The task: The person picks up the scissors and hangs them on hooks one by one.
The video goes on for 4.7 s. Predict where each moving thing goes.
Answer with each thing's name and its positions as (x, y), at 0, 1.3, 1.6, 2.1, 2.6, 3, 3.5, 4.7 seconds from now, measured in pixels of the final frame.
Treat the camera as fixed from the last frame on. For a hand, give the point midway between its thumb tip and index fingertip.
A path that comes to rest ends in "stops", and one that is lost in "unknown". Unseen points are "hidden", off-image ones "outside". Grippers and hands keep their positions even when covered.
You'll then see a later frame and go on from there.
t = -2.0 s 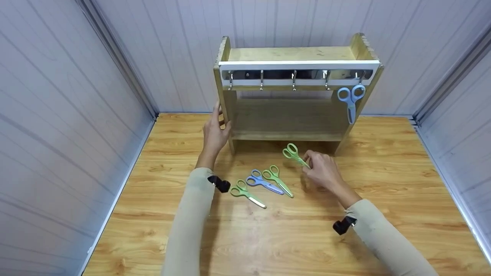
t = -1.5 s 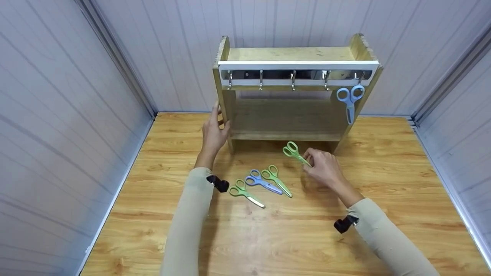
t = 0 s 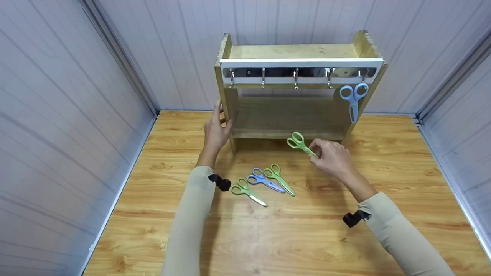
green scissors: (302, 146) (307, 135) (309, 132) (313, 127) (316, 123) (318, 120) (323, 112) (327, 102)
right hand: (309, 152) (313, 142) (315, 140) (318, 136) (321, 132) (323, 129) (327, 122) (331, 112)

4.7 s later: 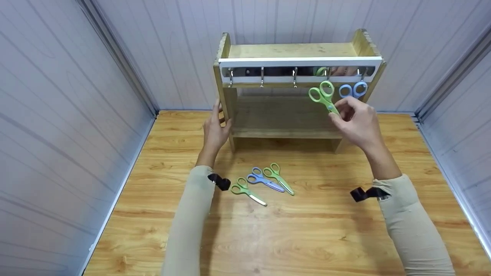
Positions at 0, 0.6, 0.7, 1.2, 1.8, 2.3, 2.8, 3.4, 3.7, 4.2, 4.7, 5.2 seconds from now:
right hand: (330, 111) (330, 112) (330, 113) (328, 116) (325, 121) (320, 122) (319, 120) (320, 119) (320, 120) (322, 122) (322, 126) (318, 135)

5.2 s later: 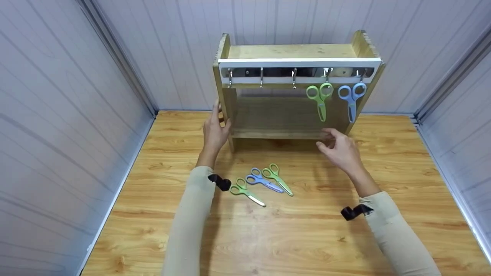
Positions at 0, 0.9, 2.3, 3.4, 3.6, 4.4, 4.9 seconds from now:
right hand: (318, 136) (310, 145) (294, 156) (284, 164) (283, 166) (279, 174) (278, 176)

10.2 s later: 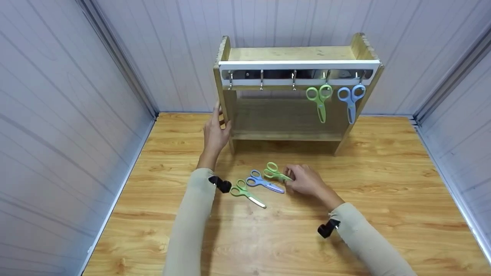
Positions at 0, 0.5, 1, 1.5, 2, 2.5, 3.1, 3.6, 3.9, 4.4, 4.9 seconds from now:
green scissors: (278, 174) (279, 171) (280, 168) (282, 164) (282, 161) (283, 155) (285, 149) (286, 143) (288, 140) (291, 130) (292, 123)
right hand: (283, 179) (285, 175) (287, 172) (289, 169) (290, 165) (289, 160) (292, 154) (293, 148) (294, 145) (298, 136) (300, 129)

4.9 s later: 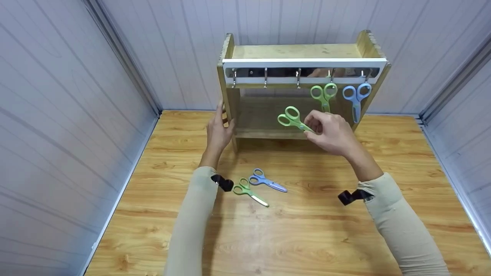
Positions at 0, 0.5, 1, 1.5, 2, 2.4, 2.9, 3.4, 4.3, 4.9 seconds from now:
green scissors: (296, 122) (297, 114) (299, 108) (299, 105) (298, 104) (298, 103) stops
right hand: (304, 128) (306, 122) (307, 116) (305, 113) (304, 113) (301, 113) (299, 118) (300, 123) stops

